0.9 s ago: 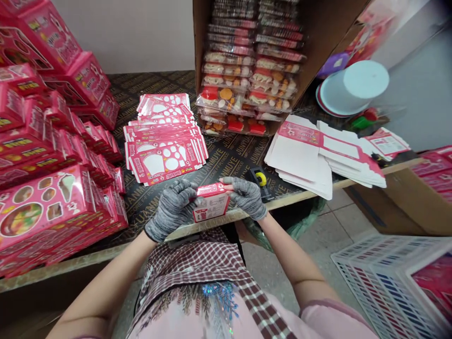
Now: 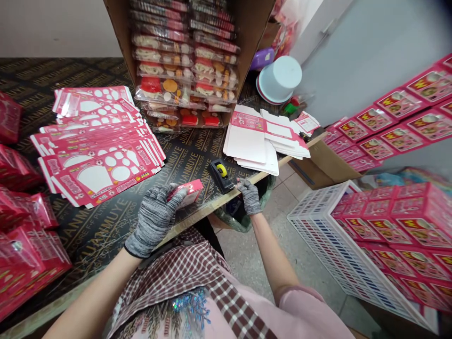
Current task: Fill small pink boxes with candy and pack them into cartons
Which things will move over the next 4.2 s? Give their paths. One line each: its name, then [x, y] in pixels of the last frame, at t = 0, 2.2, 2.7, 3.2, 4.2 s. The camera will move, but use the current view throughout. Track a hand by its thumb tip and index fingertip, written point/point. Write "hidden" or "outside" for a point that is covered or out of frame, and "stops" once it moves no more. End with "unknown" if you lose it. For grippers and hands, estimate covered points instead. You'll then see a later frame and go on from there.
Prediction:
small pink window box: [186, 194] [2, 240] outside stops
small pink window box: [107, 173] [107, 173] [107, 173] [113, 173] [133, 196]
right hand: [236, 185]/[235, 185] [71, 228]/[27, 212] [140, 165]/[141, 155] [140, 161]/[143, 154] [191, 128]/[192, 119]

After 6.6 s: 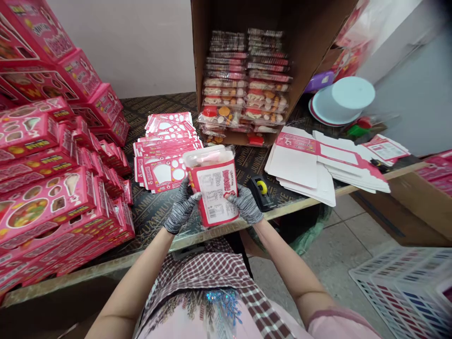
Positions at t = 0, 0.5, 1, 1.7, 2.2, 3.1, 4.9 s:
small pink window box: [215, 191] [218, 196] [212, 198] [211, 202] [217, 202] [221, 202] [214, 201]
clear tray of burger candy: [211, 159] [216, 182] [211, 189] hidden hidden hidden hidden
left hand: [202, 196]/[196, 175] [209, 208]/[207, 197] unknown
right hand: [223, 195]/[223, 189] [230, 173]/[231, 175] [229, 181]/[223, 173] [225, 188]/[223, 189] [271, 192]/[272, 188] [279, 206]/[277, 211] [227, 173]/[222, 168]

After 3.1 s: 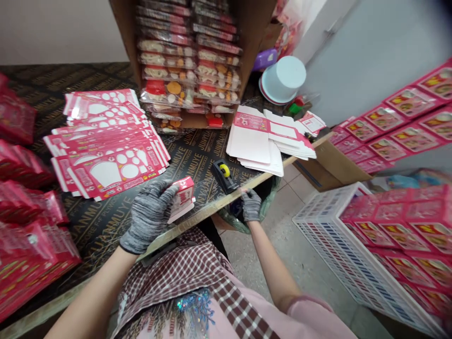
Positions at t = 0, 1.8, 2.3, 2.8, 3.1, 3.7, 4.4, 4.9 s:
right hand: [241, 187]/[240, 191] [182, 164]/[178, 159] [187, 174]/[178, 170] [188, 179]/[179, 174] [195, 180]/[187, 184] [186, 194]/[182, 190] [200, 189]/[193, 183] [232, 184]/[233, 185]

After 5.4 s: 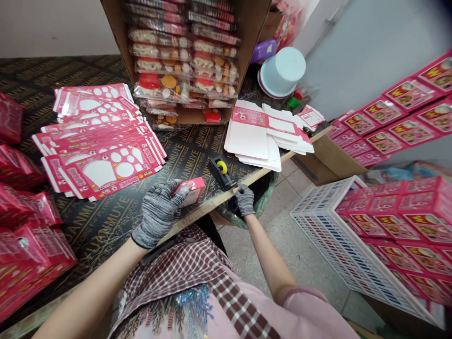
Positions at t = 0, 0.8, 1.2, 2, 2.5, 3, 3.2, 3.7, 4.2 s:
small pink window box: [191, 192] [191, 191] [194, 195] outside outside stops
small pink window box: [108, 170] [108, 170] [108, 170] [108, 170] [120, 173] [139, 197] [139, 195] [140, 204] [125, 192]
left hand: [178, 195]/[189, 186] [184, 200]/[188, 190] [179, 196]/[179, 187] unknown
right hand: [235, 187]/[236, 190] [200, 195]/[191, 204] [200, 204]/[206, 191] outside [167, 182]/[164, 179] [161, 176]/[163, 163] [160, 173]/[166, 155] [165, 176]/[165, 157] [175, 98]/[171, 93]

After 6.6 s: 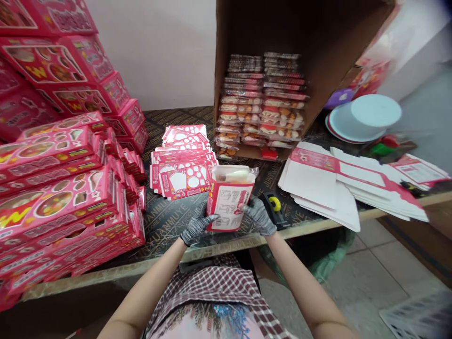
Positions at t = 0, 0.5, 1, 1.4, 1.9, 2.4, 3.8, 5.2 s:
small pink window box: [230, 200] [229, 212] [233, 217] [234, 219] [236, 220] [247, 224] [245, 207] [245, 198]
clear tray of burger candy: [234, 175] [233, 200] [238, 209] [237, 211] hidden hidden hidden hidden
left hand: [220, 216]/[218, 201] [212, 202]/[219, 200] unknown
right hand: [239, 200]/[235, 195] [243, 196]/[245, 183] [253, 201]/[248, 189] [252, 207]/[248, 200] [250, 206]/[248, 206] [251, 225]/[247, 218] [292, 226]/[291, 232] [276, 203]/[252, 197]

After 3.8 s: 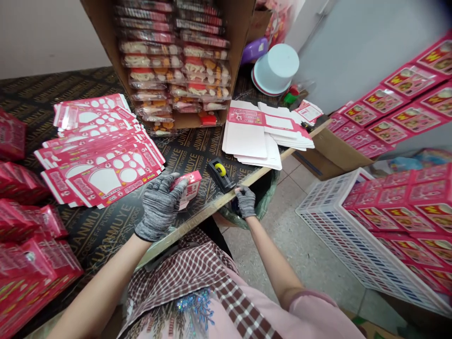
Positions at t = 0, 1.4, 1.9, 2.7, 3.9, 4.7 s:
small pink window box: [187, 188] [183, 180] [170, 202] [159, 213] [162, 219] [162, 220]
left hand: [181, 189]/[186, 180] [156, 206]/[135, 180] unknown
right hand: [236, 187]/[237, 192] [215, 174]/[195, 174] [177, 175]/[171, 171] [172, 184]/[171, 184] [175, 206]/[170, 198] [235, 179]/[231, 176]

